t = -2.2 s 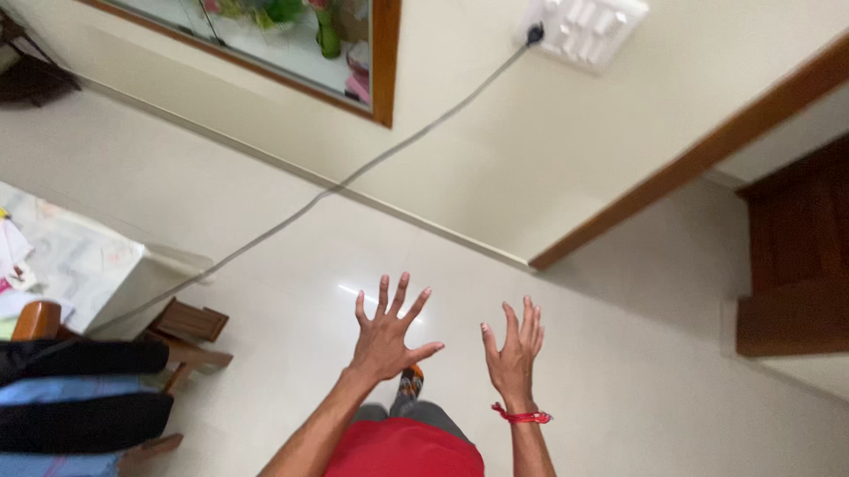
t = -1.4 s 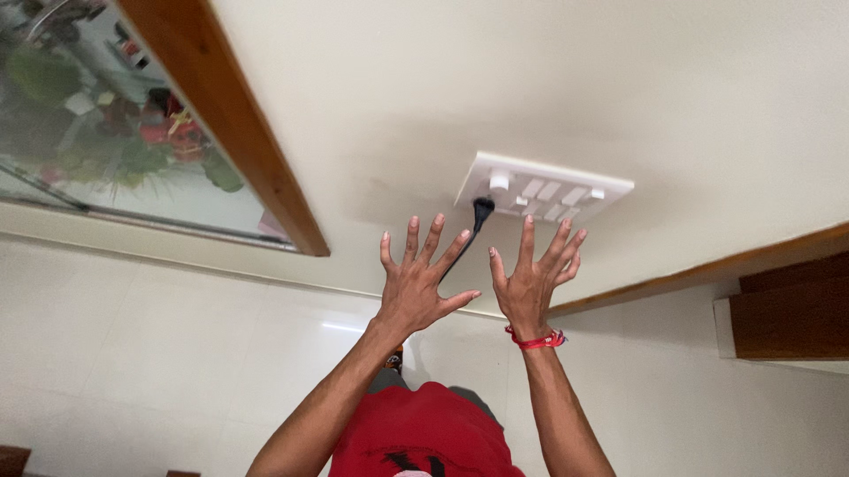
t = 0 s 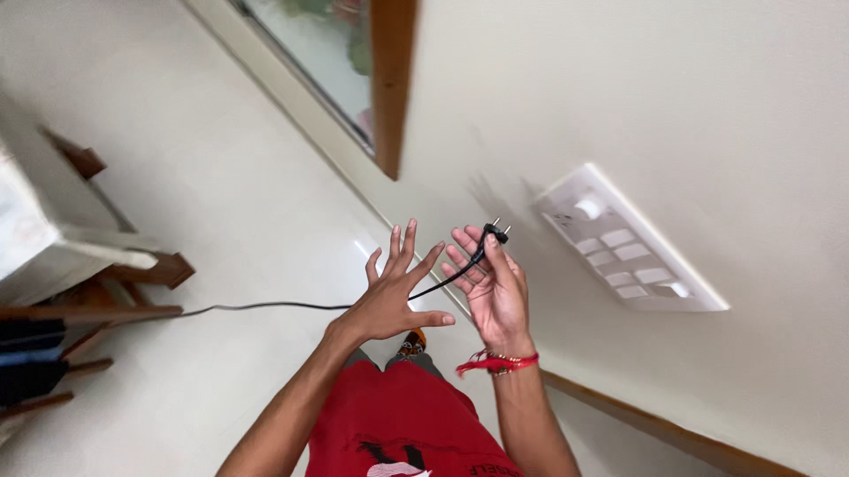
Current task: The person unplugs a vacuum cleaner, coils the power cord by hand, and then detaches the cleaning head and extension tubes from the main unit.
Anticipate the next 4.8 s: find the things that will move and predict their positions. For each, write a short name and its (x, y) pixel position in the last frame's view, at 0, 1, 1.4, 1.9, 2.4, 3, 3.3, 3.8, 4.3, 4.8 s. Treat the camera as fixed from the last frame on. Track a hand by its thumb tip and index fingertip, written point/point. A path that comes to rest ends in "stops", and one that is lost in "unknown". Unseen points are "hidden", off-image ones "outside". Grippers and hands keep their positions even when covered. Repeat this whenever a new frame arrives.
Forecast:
black power cord with plug: (444, 281) (87, 427) outside outside outside outside outside outside outside outside
left hand: (450, 328)/(440, 247) outside outside outside outside outside outside outside outside outside
right hand: (496, 242)/(471, 232) outside outside outside outside outside outside outside outside outside

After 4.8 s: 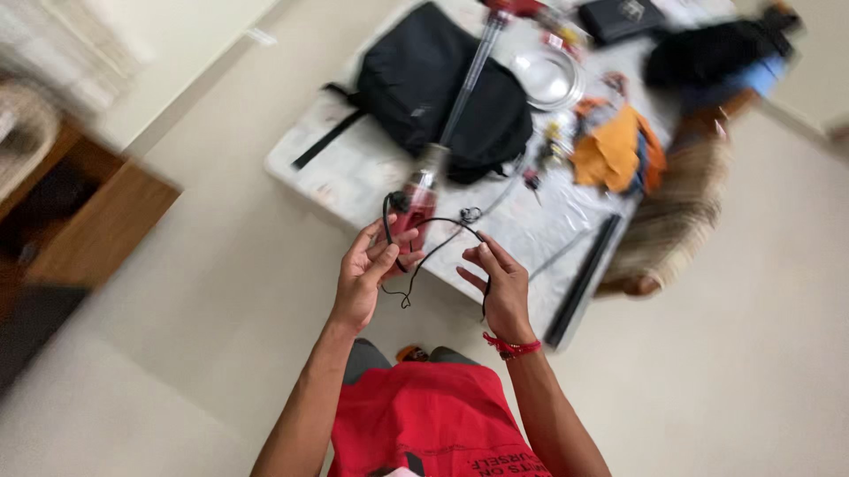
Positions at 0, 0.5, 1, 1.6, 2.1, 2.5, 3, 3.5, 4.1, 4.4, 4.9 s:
black power cord with plug: (444, 221) (443, 250) (414, 347) (383, 468) (428, 421) (399, 320) (384, 315) (382, 249) (332, 115) (353, 85) (351, 69)
left hand: (393, 247)/(393, 218) (385, 230)/(407, 215) (369, 309)/(402, 296) (374, 417)/(394, 424) (386, 377)/(415, 393) (385, 327)/(400, 350) (392, 314)/(387, 331) (374, 208)/(393, 235) (362, 31)/(365, 52) (350, 46)/(351, 71) (378, 77)/(383, 106)
right hand: (484, 248)/(477, 234) (457, 315)/(468, 301) (403, 422)/(421, 407) outside outside/(396, 464) (348, 323)/(402, 330) (338, 322)/(374, 338) (344, 303)/(351, 305) (374, 234)/(379, 245) (364, 149)/(366, 155) (338, 60)/(356, 58)

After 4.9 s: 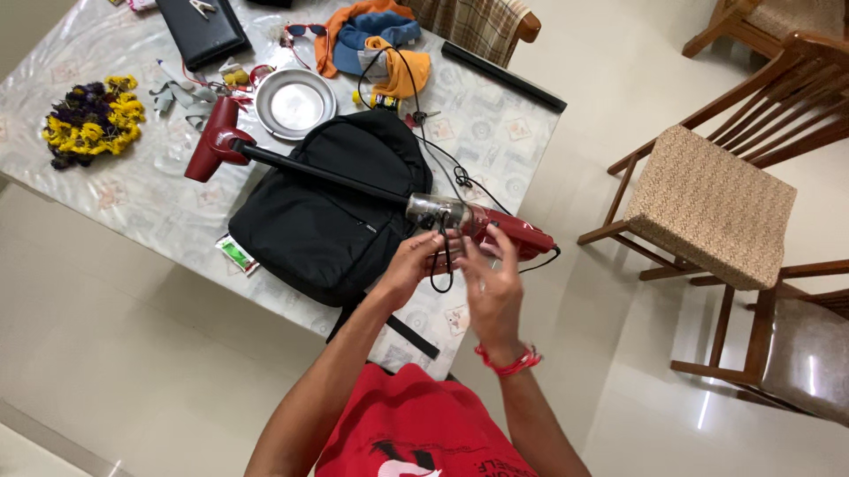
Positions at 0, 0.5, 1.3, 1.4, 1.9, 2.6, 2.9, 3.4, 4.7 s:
black power cord with plug: (444, 258) (451, 245) (415, 234) (409, 231) (350, 206) (418, 248) (425, 240) (410, 237) (416, 242)
left hand: (440, 233)/(458, 231) (442, 215)/(465, 209) (416, 191)/(431, 209) (409, 188)/(425, 209) (313, 147)/(334, 165) (420, 220)/(442, 231) (423, 211)/(455, 220) (386, 189)/(408, 205) (416, 211)/(443, 223)
right hand: (460, 263)/(464, 241) (453, 264)/(454, 254) (436, 266)/(436, 229) (430, 259)/(425, 230) (500, 215)/(497, 212) (463, 222)/(458, 214) (433, 231)/(435, 213) (487, 259)/(489, 222) (423, 241)/(428, 223)

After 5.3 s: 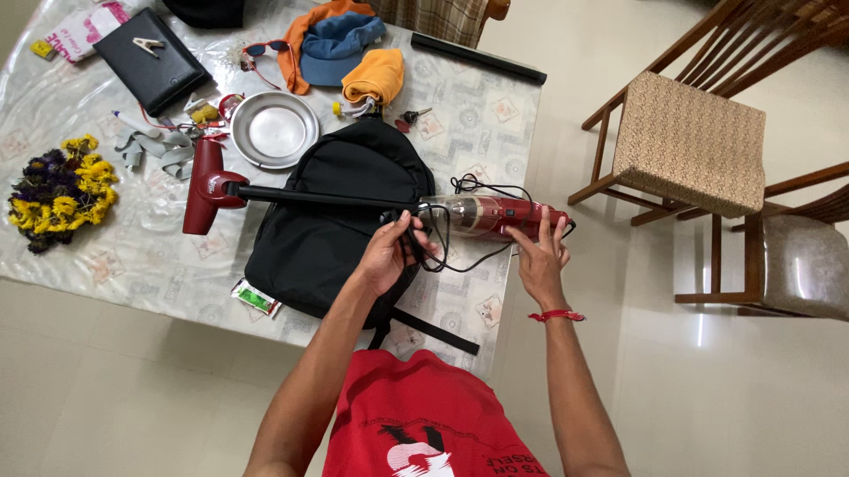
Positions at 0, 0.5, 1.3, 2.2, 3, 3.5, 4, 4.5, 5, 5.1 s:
black power cord with plug: (435, 249) (409, 257) (397, 246) (367, 249) (361, 262) (429, 292) (395, 261) (390, 258) stops
left hand: (403, 212)/(418, 227) (361, 208)/(377, 225) (335, 193)/(350, 203) (374, 238)/(372, 250) (340, 242)/(324, 241) (377, 225)/(359, 190) (496, 286)/(493, 268) (488, 281)/(490, 265) (478, 260)/(482, 264) (477, 259)/(481, 265)
right hand: (519, 247)/(506, 232) (507, 219)/(515, 220) (472, 275)/(470, 284) (479, 320)/(483, 303) (511, 293)/(521, 281) (531, 270)/(543, 262) (528, 277)/(522, 276) (528, 272)/(515, 273) (525, 271)/(509, 272) (523, 270)/(507, 269)

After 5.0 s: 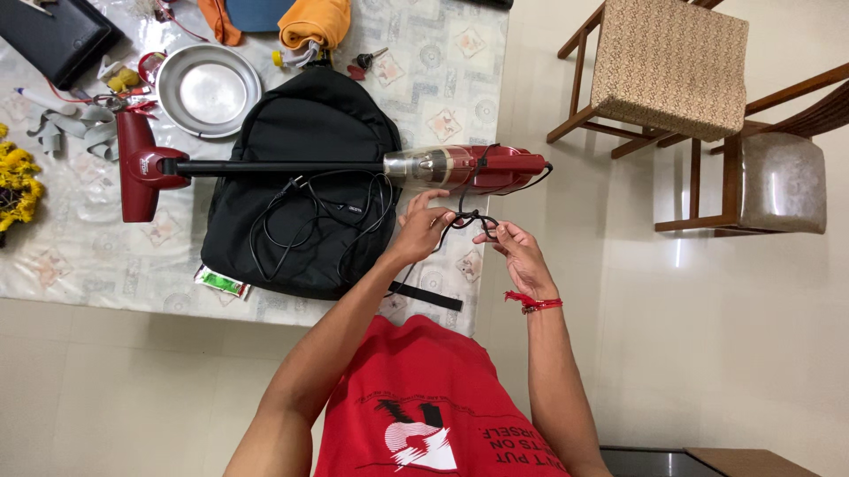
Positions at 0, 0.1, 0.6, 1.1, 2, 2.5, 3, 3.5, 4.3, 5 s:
black power cord with plug: (356, 232) (357, 232) (359, 234) (358, 234) (363, 235) (363, 234) (363, 232) (361, 231) (367, 232) (383, 218)
left hand: (452, 217)/(456, 222) (450, 216)/(456, 223) (449, 223)/(454, 226) (458, 233)/(456, 231) (479, 242)/(458, 250) (477, 251)/(455, 249) (476, 254)/(452, 245) (468, 248)/(459, 247) (443, 243)/(434, 242) (361, 183)/(358, 184)
right hand: (501, 225)/(486, 227) (499, 224)/(483, 224) (495, 228)/(476, 225) (491, 232)/(486, 226) (473, 243)/(475, 224) (487, 244)/(483, 230) (483, 238)/(481, 233) (483, 244)/(489, 237) (497, 245)/(492, 229) (473, 270)/(481, 264)

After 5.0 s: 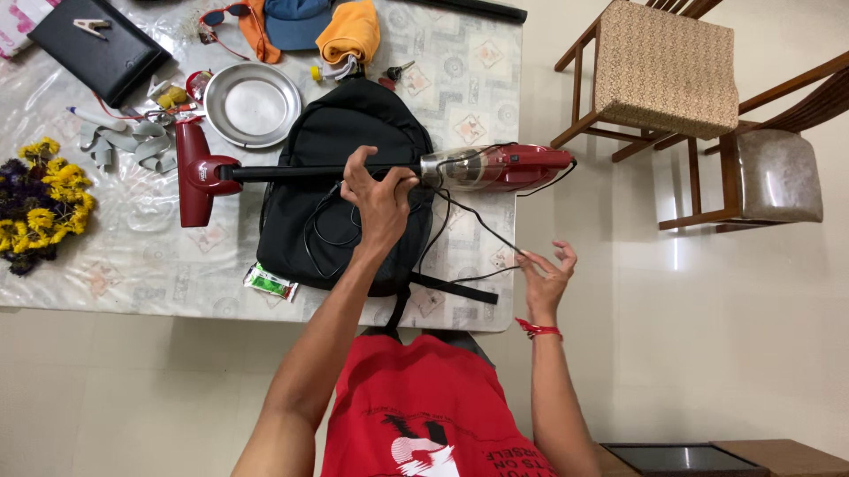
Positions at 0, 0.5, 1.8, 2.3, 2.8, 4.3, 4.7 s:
black power cord with plug: (431, 212) (449, 231) (373, 223) (363, 213) (406, 213) (539, 217) (507, 224)
left hand: (416, 177)/(412, 179) (462, 232)/(458, 219) (347, 226)/(327, 217) (355, 204)/(360, 208) (411, 213)/(427, 191) (485, 209)/(495, 215) (501, 212)/(513, 214)
right hand: (515, 259)/(522, 253) (510, 299)/(506, 292) (392, 243)/(400, 217) (385, 249)/(398, 227) (410, 255)/(444, 208) (574, 232)/(565, 235) (525, 241)/(519, 219)

